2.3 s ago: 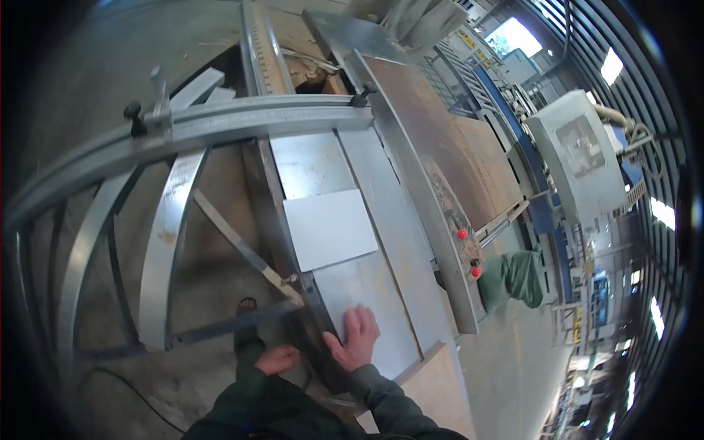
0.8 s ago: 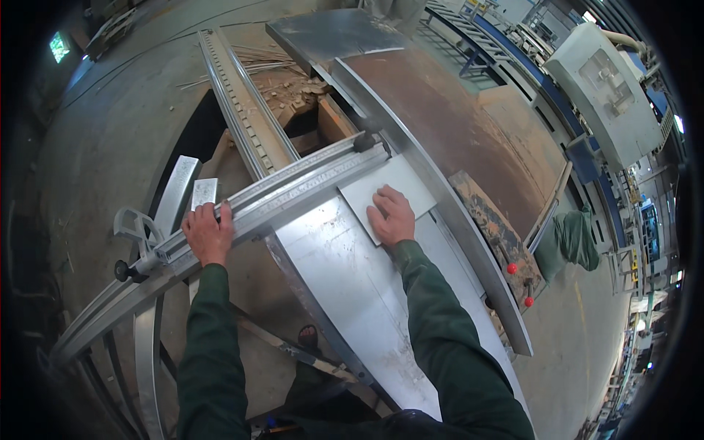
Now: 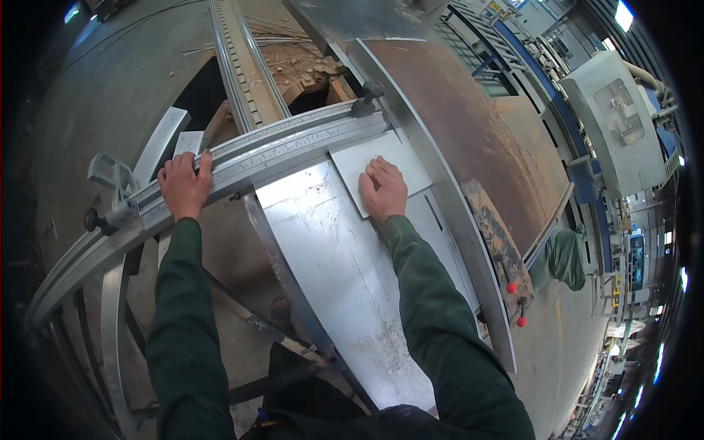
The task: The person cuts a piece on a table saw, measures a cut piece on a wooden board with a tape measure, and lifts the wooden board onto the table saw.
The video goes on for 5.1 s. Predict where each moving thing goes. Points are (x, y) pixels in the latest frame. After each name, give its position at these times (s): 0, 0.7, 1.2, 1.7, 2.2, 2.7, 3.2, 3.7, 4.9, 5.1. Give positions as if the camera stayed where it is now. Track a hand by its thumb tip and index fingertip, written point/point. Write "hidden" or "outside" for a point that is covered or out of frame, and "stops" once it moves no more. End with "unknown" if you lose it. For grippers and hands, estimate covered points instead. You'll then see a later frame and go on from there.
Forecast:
white square panel: (380, 173) (385, 166) (391, 163) (397, 165) (407, 168) (425, 160) (435, 150) (428, 142) (411, 147) (411, 147)
sliding saw table with crosscut fence: (259, 157) (266, 153) (271, 149) (280, 152) (289, 152) (299, 147) (304, 137) (300, 128) (287, 132) (287, 131)
left hand: (205, 155)/(194, 160) (216, 151)/(203, 155) (221, 150)/(210, 155) (225, 155)/(218, 159) (229, 157)/(222, 162) (234, 154)/(227, 158) (236, 146)/(227, 149) (235, 138)/(226, 142) (225, 141)/(216, 144) (225, 140)/(216, 143)
right hand: (366, 176)/(368, 171) (373, 167)/(377, 164) (380, 163)/(383, 159) (390, 170)/(391, 163) (400, 178)/(402, 170) (417, 167)/(418, 161) (423, 154)/(423, 150) (418, 145)/(417, 142) (401, 150)/(402, 147) (400, 148)/(403, 149)

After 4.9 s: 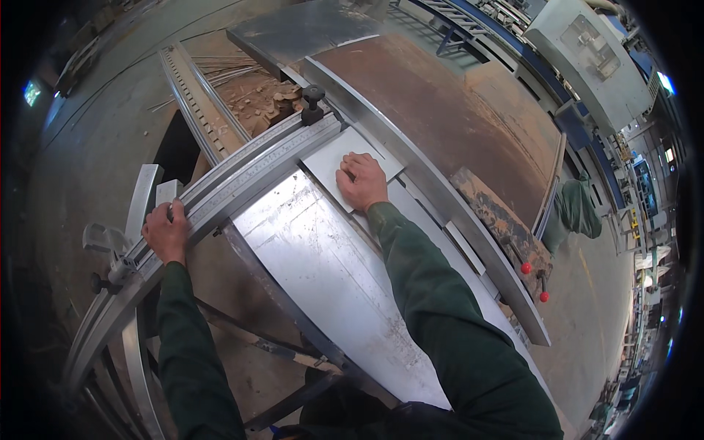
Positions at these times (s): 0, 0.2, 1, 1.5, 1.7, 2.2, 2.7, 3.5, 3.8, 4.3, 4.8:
white square panel: (350, 168) (350, 168) (336, 183) (315, 268) (326, 317) stops
narrow white wood strip: (465, 247) (465, 247) (465, 247) (465, 247) (465, 247) (435, 332) outside hidden hidden outside outside
sliding saw table with crosscut fence: (230, 181) (231, 181) (219, 191) (222, 200) (214, 206) (214, 221) (220, 225) stops
left hand: (176, 202)/(171, 206) (176, 201)/(170, 205) (167, 210)/(162, 213) (165, 215)/(159, 218) (165, 220)/(158, 223) (172, 251)/(158, 238) (325, 426)/(326, 422) outside outside outside outside
right hand: (343, 173)/(344, 170) (341, 171)/(345, 171) (328, 185)/(331, 183) (305, 276)/(309, 264) (395, 285)/(401, 271) (420, 341)/(428, 336) outside outside unknown

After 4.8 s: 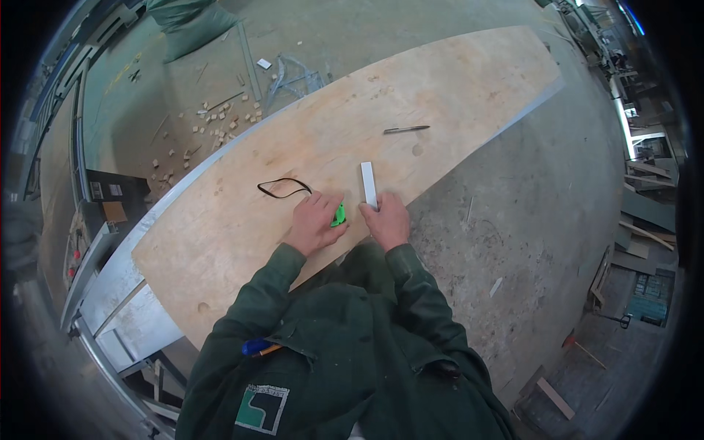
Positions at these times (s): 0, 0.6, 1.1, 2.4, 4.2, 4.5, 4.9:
narrow white wood strip: (368, 187) (364, 202) stops
green tape measure: (336, 214) (310, 249) (265, 236) (270, 237) stops
left hand: (342, 229)/(339, 197) (330, 240)/(322, 230) (276, 227)/(273, 230) stops
right hand: (365, 209)/(378, 204) (388, 225)/(383, 208) (397, 208)/(398, 186) (396, 209)/(393, 204) stops

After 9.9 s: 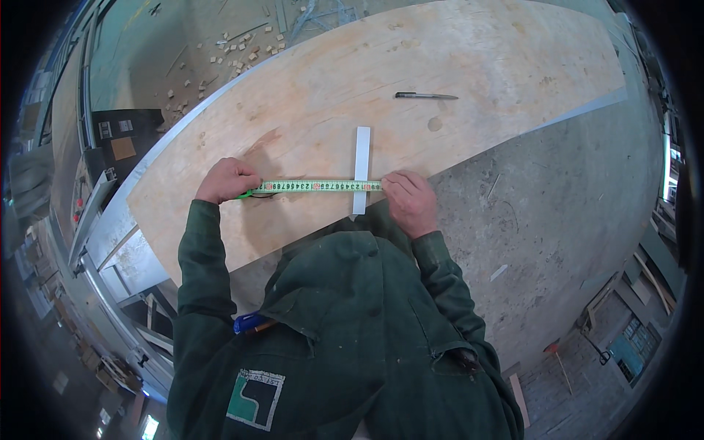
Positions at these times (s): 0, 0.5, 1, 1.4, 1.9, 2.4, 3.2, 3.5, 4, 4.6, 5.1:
narrow white wood strip: (362, 170) (362, 170) (362, 170) (362, 170) (362, 170) (362, 170) (362, 170) (362, 170) (324, 172) (211, 213) (157, 229)
green tape measure: (246, 192) (247, 192) (247, 192) (246, 192) (247, 191) (251, 202) (255, 217) (278, 236) (298, 278) (219, 348) (149, 314)
black pen: (426, 96) (426, 96) (426, 96) (426, 96) (426, 96) (426, 96) (420, 96) (406, 94) (330, 152) (226, 191) (178, 221)
left hand: (255, 182)/(255, 184) (255, 182)/(254, 184) (255, 183)/(254, 184) (256, 183)/(254, 184) (255, 183)/(254, 183) (269, 195)/(262, 179) (269, 210)/(243, 197) (293, 226)/(260, 219) (291, 273)/(289, 267) (214, 349)/(212, 338) (145, 313)/(143, 307)
right hand: (389, 189)/(386, 182) (388, 189)/(386, 183) (388, 189)/(386, 183) (388, 189)/(385, 183) (390, 188)/(386, 182) (366, 201)/(366, 181) (433, 108)/(429, 88) (423, 112)/(417, 101) (343, 170)/(331, 137) (240, 199)/(227, 181) (187, 218)/(173, 207)

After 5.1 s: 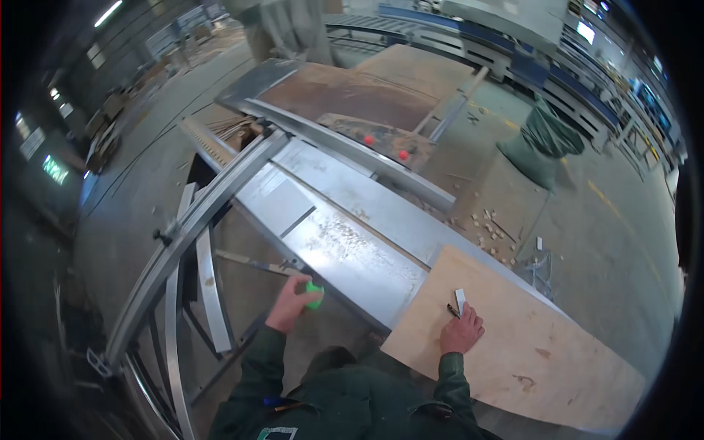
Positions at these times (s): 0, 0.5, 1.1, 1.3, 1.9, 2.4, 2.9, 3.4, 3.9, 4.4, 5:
green tape measure: (312, 295) (345, 126) (358, 128) (356, 130) (356, 128) (356, 128) (357, 127) (357, 127) (357, 127) (356, 128) hidden
left hand: (317, 292)/(310, 278) (350, 137)/(349, 116) (357, 135)/(355, 119) (358, 133)/(353, 123) (357, 129)/(351, 123) stops
right hand: (457, 320)/(467, 305) (458, 320)/(473, 310) (457, 322)/(478, 316) (464, 293)/(483, 289) (439, 146)/(434, 149) (434, 149)/(435, 155) (436, 144)/(432, 150) (440, 146)/(436, 150) (437, 145)/(433, 150) (433, 150)/(438, 156) (435, 148)/(432, 154)

